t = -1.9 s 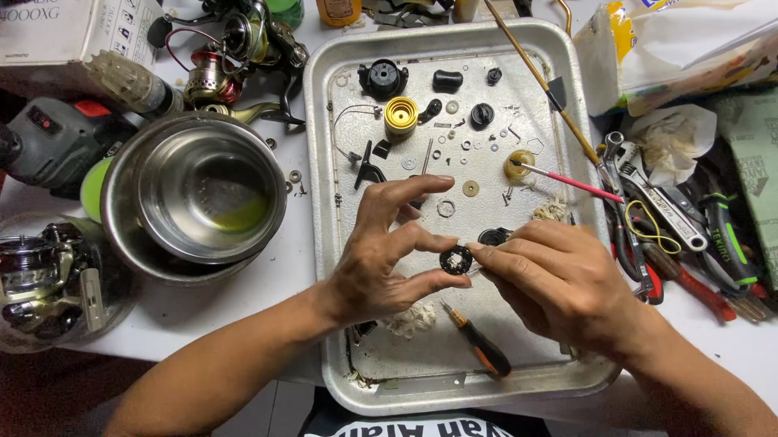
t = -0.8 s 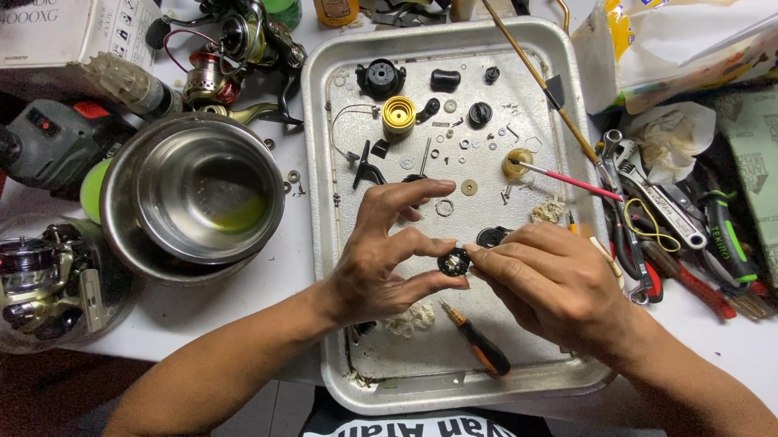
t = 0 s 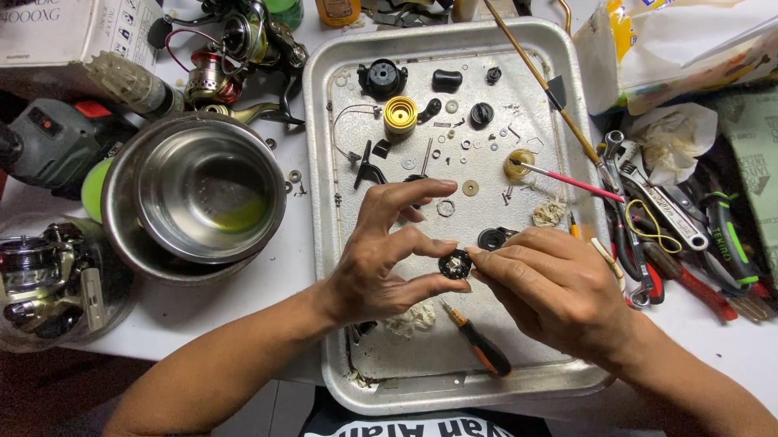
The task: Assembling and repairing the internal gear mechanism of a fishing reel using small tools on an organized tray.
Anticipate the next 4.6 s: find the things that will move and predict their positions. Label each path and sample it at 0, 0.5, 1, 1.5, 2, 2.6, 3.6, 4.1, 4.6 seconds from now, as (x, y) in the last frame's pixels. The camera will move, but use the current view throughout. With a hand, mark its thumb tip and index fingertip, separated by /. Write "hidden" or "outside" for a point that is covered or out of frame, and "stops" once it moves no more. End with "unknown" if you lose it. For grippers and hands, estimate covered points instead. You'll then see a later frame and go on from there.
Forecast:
black round roller clutch cage: (455, 265) (455, 264) (454, 265) (454, 268) (457, 270) (458, 271) (471, 267) (466, 271) (463, 275)
left hand: (468, 286)/(449, 253) (466, 290)/(451, 252) (466, 290)/(453, 253) (467, 293)/(456, 250) (466, 291)/(462, 251) (464, 295)/(461, 249) (459, 288)/(473, 246) (456, 291)/(472, 251) (450, 297)/(468, 257)
right hand: (481, 273)/(474, 253) (484, 279)/(472, 256) (481, 281)/(472, 259) (475, 280)/(470, 253) (486, 274)/(470, 277) (480, 278)/(469, 288) (488, 267)/(487, 288) (491, 266)/(470, 261) (478, 307)/(479, 232)

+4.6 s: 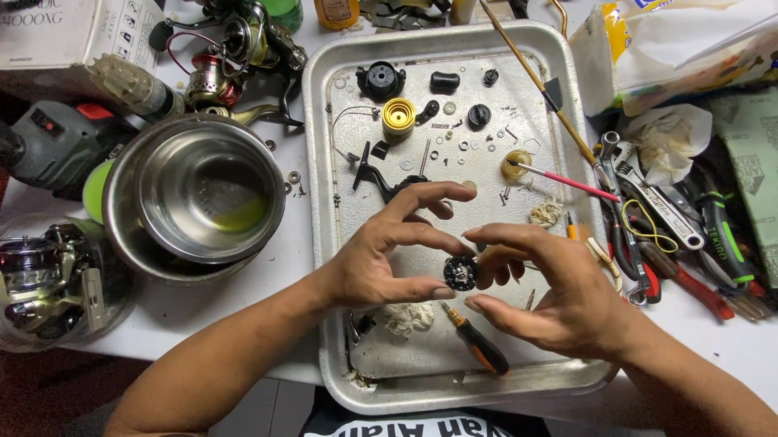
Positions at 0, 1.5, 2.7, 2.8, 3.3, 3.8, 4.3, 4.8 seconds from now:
black round roller clutch cage: (461, 273) (460, 306) (456, 301) (455, 301) (460, 289) (463, 264) (465, 230) (461, 225)
left hand: (447, 295)/(465, 256) (443, 325)/(473, 292) (434, 296)/(475, 290) (434, 295)/(476, 289) (438, 291)/(467, 277) (437, 246)/(466, 232) (408, 194)/(438, 169) (409, 189)/(436, 171)
right hand: (475, 305)/(476, 231) (466, 329)/(451, 289) (450, 320)/(450, 282) (452, 319)/(452, 282) (464, 315)/(459, 262) (463, 291)/(458, 240) (471, 250)/(462, 210) (468, 250)/(463, 194)

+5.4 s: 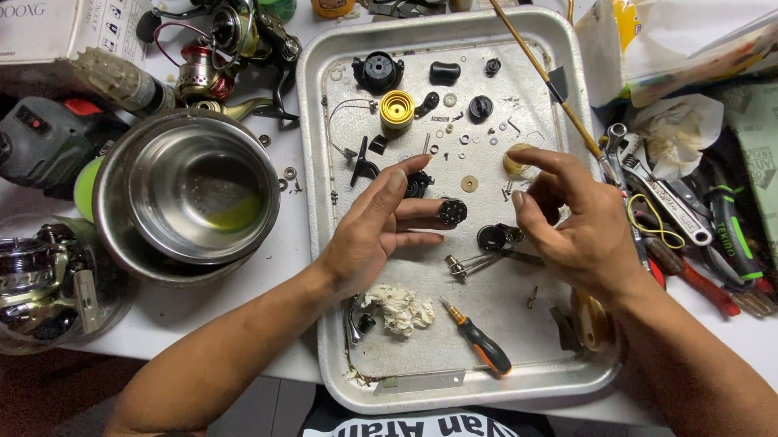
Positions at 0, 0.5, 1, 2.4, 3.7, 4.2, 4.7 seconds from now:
black round roller clutch cage: (452, 211) (453, 215) (452, 218) (470, 227) (474, 222) (468, 212) (450, 187)
left hand: (398, 177)/(432, 161) (399, 180)/(432, 163) (393, 178)/(434, 163) (405, 188)/(448, 174) (402, 197)/(450, 174) (394, 180)/(442, 168) (356, 159)/(415, 137)
right hand: (517, 197)/(512, 157) (513, 197)/(510, 160) (488, 234)/(480, 188) (471, 239)/(479, 215) (472, 235)/(487, 206) (467, 239)/(490, 194) (488, 256)/(486, 212)

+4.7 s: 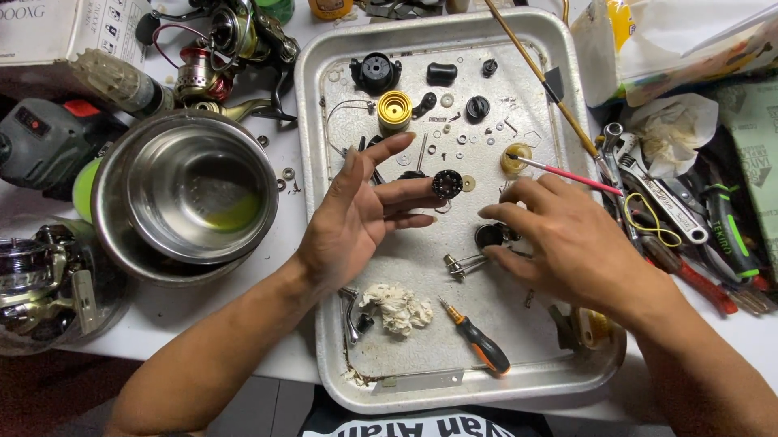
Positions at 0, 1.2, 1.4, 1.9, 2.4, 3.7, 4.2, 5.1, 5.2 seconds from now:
black round roller clutch cage: (447, 185) (456, 200) (457, 204) (459, 209) (458, 212) (459, 218) (457, 220) (451, 223) (450, 222)
black ring-shaped clutch cover: (489, 237) (482, 235) (484, 235) (492, 206) (467, 221) (466, 224) (485, 209) (469, 228) (468, 228)
left hand: (353, 157)/(413, 136) (372, 168)/(425, 153) (376, 170)/(426, 153) (379, 175)/(429, 154) (383, 177)/(436, 160) (395, 185)/(443, 168) (403, 185)/(443, 173) (408, 189)/(453, 201) (408, 187)/(451, 200)
right hand: (486, 254)/(484, 210) (467, 251)/(499, 218) (473, 249)/(494, 222) (483, 218)/(498, 187) (464, 236)/(468, 211) (459, 237)/(462, 209) (480, 222)/(486, 190) (471, 244)/(468, 211) (471, 244)/(468, 211)

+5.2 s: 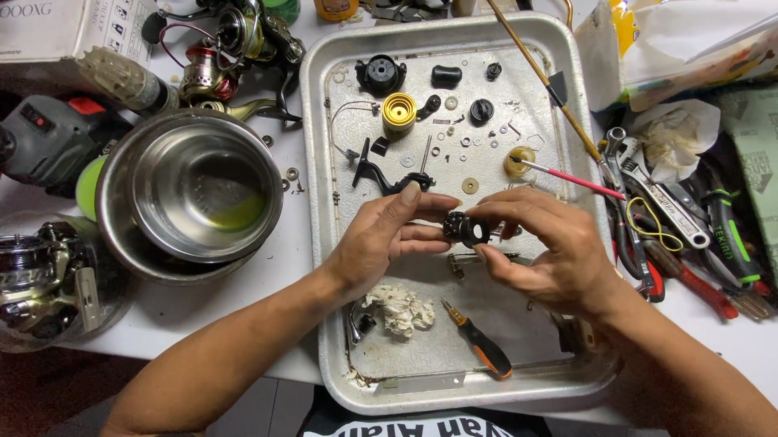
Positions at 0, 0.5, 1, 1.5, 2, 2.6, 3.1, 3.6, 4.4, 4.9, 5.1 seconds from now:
black ring-shaped clutch cover: (474, 231) (477, 227) (468, 228) (459, 232) (459, 232) (458, 232) (459, 231) (458, 228) (456, 226) (461, 231) (463, 232)
left hand: (414, 189)/(456, 203) (411, 184)/(455, 200) (414, 185)/(456, 203) (416, 188)/(460, 207) (418, 189)/(461, 211) (421, 198)/(461, 214) (430, 206)/(461, 214) (450, 238)/(460, 204) (448, 233)/(454, 195) (447, 244)/(459, 193) (450, 246)/(462, 210)
right hand: (476, 247)/(473, 214) (480, 242)/(473, 214) (462, 245)/(465, 211) (454, 246)/(458, 223) (456, 243)/(457, 219) (455, 247)/(458, 221) (455, 249)/(452, 211) (484, 231)/(478, 222) (487, 222)/(484, 220) (474, 245)/(472, 232) (472, 242)/(474, 232)

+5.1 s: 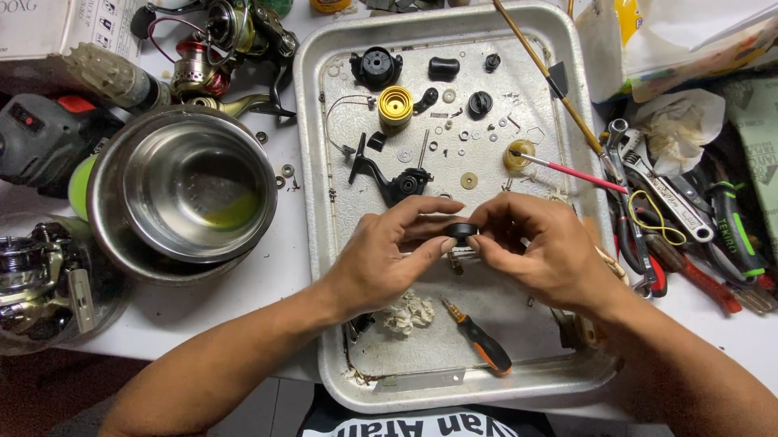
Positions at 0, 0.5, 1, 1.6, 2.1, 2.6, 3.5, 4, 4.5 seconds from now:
left hand: (448, 243)/(460, 207) (454, 253)/(459, 230) (451, 244)/(455, 232) stops
right hand: (471, 239)/(473, 228) (481, 243)/(478, 238) (478, 239)/(476, 242) (477, 238)/(476, 239) (479, 242)/(478, 240) (482, 236)/(480, 240) (479, 234)/(479, 240) (480, 232)/(475, 236) (502, 229)/(486, 207)

